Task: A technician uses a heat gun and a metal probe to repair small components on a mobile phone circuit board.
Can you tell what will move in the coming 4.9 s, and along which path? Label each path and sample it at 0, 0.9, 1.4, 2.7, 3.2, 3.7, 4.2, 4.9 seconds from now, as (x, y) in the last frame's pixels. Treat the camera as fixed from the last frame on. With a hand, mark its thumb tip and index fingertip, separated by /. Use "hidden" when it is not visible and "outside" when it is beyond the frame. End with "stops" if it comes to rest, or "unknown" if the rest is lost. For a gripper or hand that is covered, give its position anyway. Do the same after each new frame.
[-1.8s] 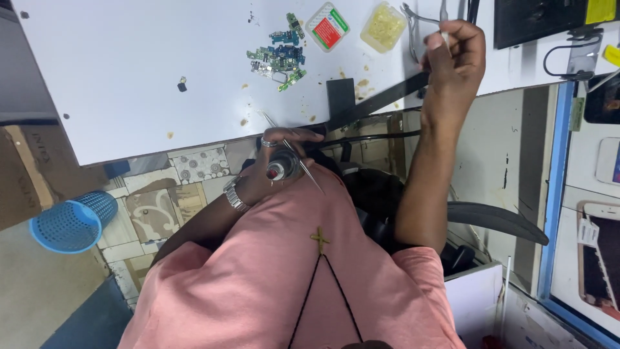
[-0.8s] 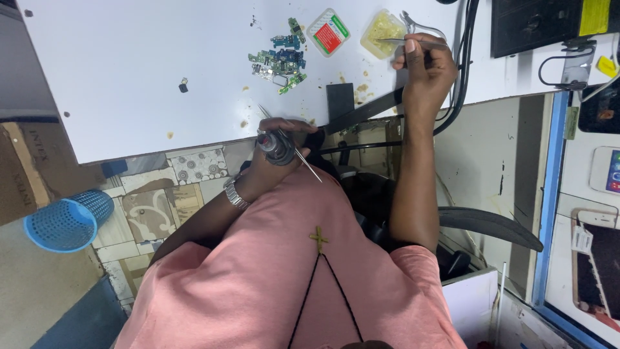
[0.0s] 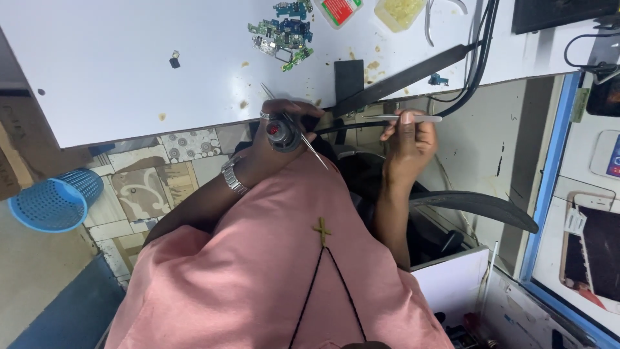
black heat gun handpiece: (282, 132) (283, 132) (284, 133) (297, 137) (333, 161) (321, 159) stops
silver pointed tweezers: (407, 117) (394, 116) (396, 113) (445, 16) (397, 39) (372, 36) (372, 30) outside
long straight silver tweezers (probe): (300, 134) (300, 134) (300, 135) (312, 143) (336, 154) (328, 162) (326, 159) (323, 155)
left hand: (316, 133)/(294, 107) (319, 132)/(302, 106) (320, 133)/(303, 107) (326, 144)/(308, 119) (349, 170)/(345, 148) (338, 170)/(333, 143) stops
right hand: (411, 113)/(403, 115) (394, 116)/(389, 113) (396, 109)/(389, 111) (444, 19)/(451, 18) (396, 107)/(419, 83) (370, 44)/(387, 55) (375, 43)/(381, 50) outside/(445, 6)

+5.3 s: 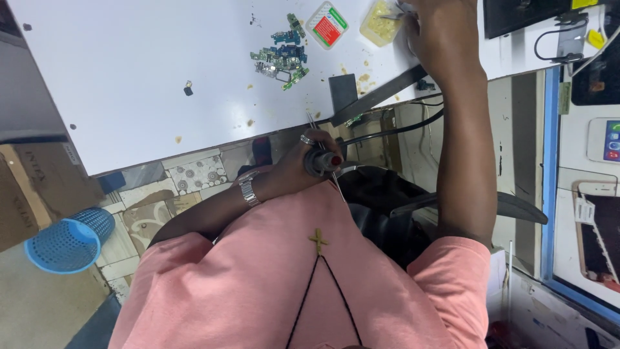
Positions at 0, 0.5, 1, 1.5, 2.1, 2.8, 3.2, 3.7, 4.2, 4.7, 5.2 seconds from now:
black heat gun handpiece: (324, 162) (323, 156) (322, 167) (320, 136) (325, 132) stops
silver pointed tweezers: (399, 15) (417, 12) stops
long straight silver tweezers (probe): (327, 159) (335, 165) (396, 144) (495, 204) (408, 165) (387, 148) stops
left hand: (340, 171)/(332, 146) (344, 161)/(339, 126) (335, 175)/(341, 138) (335, 148)/(327, 130) (339, 142)/(328, 132) (342, 139)/(329, 134) (343, 139)/(329, 134) (343, 142)/(329, 133) (344, 142)/(330, 134) (345, 145)/(334, 133) (348, 144)/(335, 133)
right hand: (409, 16)/(407, 2) (358, 155)/(359, 139) (404, 180)/(405, 168) (392, 203)/(463, 210) (438, 192)/(420, 169) (413, 165)/(399, 152) stops

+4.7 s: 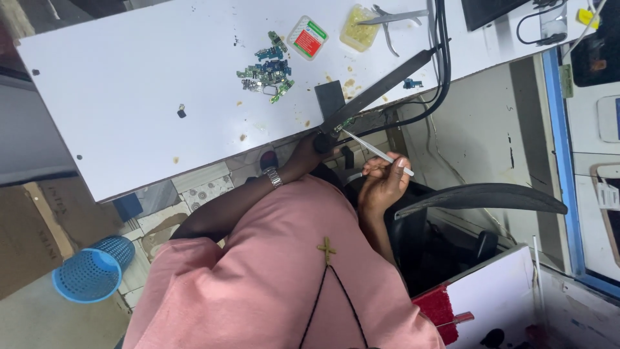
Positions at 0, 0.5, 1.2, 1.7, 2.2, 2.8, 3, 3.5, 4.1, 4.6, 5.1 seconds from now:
right hand: (404, 162)/(391, 156) (405, 162)/(391, 155) (394, 159)/(392, 154) (392, 157)/(388, 153) (393, 157)/(388, 154) (394, 159)/(389, 156) (395, 158)/(389, 156) (395, 159)/(389, 157) (397, 160)/(391, 157) (397, 160)/(392, 157) (409, 164)/(398, 162)

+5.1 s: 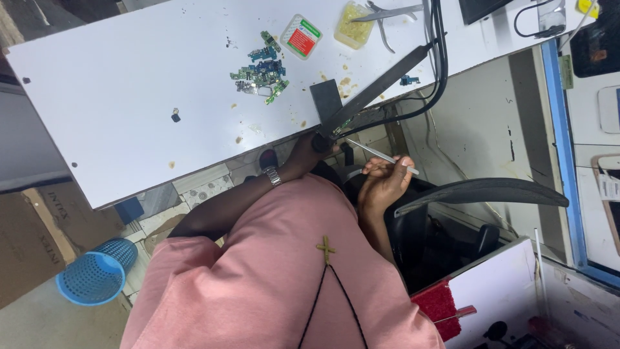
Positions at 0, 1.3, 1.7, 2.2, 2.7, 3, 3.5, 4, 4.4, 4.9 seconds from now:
right hand: (407, 161)/(396, 159) (387, 157)/(391, 158) (388, 155)/(391, 158) (386, 154)/(390, 157) (385, 154)/(389, 158) (385, 155)/(389, 158) (384, 155)/(389, 158) (385, 154)/(390, 157) (384, 154)/(389, 157) (391, 155)/(395, 159)

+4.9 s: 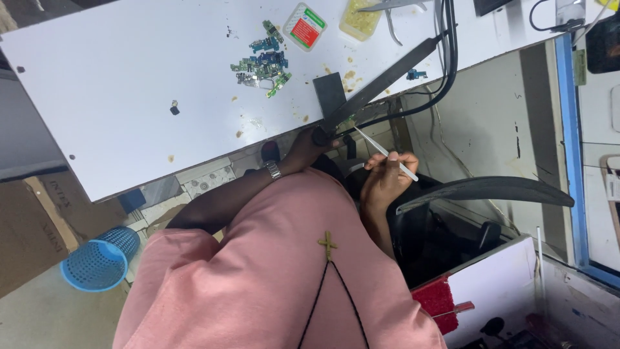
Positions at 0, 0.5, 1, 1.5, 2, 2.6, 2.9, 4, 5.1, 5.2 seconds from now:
black heat gun handpiece: (322, 136) (320, 141) (317, 143) (318, 143) (313, 147) (304, 157) (301, 159) (301, 154) (277, 163) (278, 163)
long straight silver tweezers (probe): (387, 154) (392, 157) (385, 155) (380, 155) (381, 159) (385, 157) (386, 156) (453, 114) (285, 16) (275, 8)
small green circuit board: (348, 122) (348, 122) (348, 122) (348, 122) (348, 122) (350, 123) (352, 121) (430, 68) stops
left hand: (345, 144)/(329, 140) (336, 151)/(324, 138) (331, 150)/(328, 133) (332, 149)/(329, 135) (335, 153)/(329, 136) (333, 158)/(326, 136) (330, 158)/(322, 134) (330, 154)/(323, 131) (304, 168)/(301, 152) (304, 168)/(301, 152)
right hand: (396, 153)/(400, 157) (407, 164)/(407, 164) (400, 161)/(398, 161) (392, 158)/(394, 158) (391, 161)/(396, 162) (395, 159)/(400, 160) (397, 158)/(401, 159) (467, 120)/(464, 120) (282, 20)/(286, 21) (268, 23)/(291, 26)

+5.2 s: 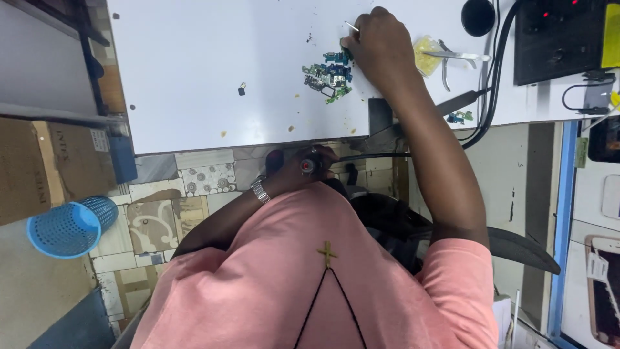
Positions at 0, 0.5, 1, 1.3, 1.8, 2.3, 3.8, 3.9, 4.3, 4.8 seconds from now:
black heat gun handpiece: (311, 164) (316, 168) (332, 159) (340, 134) (353, 126) (350, 121) (338, 146) (339, 144) stops
long straight silver tweezers (probe): (354, 28) (393, 34) (446, 135) (464, 159) (447, 169) (440, 192) (420, 182) (421, 182) (420, 179) (417, 171)
small green circuit board with silver connector: (346, 50) (353, 45) (399, 120) (412, 140) (402, 150) (404, 156) (399, 154) (397, 153) (395, 150) (394, 146)
left hand: (334, 175)/(335, 159) (338, 181)/(342, 165) (372, 183)/(377, 150) (385, 164)/(386, 136) (397, 162)/(394, 133) (399, 161)/(396, 129) (371, 171)/(366, 139) stops
right hand: (343, 39)/(362, 47) (351, 28)/(366, 33) (408, 116)/(412, 106) (423, 139)/(433, 129) (410, 149)/(416, 137) (417, 155)/(419, 150) (400, 162)/(409, 156) (399, 161)/(408, 155) (397, 158)/(406, 152) (394, 151)/(403, 144)

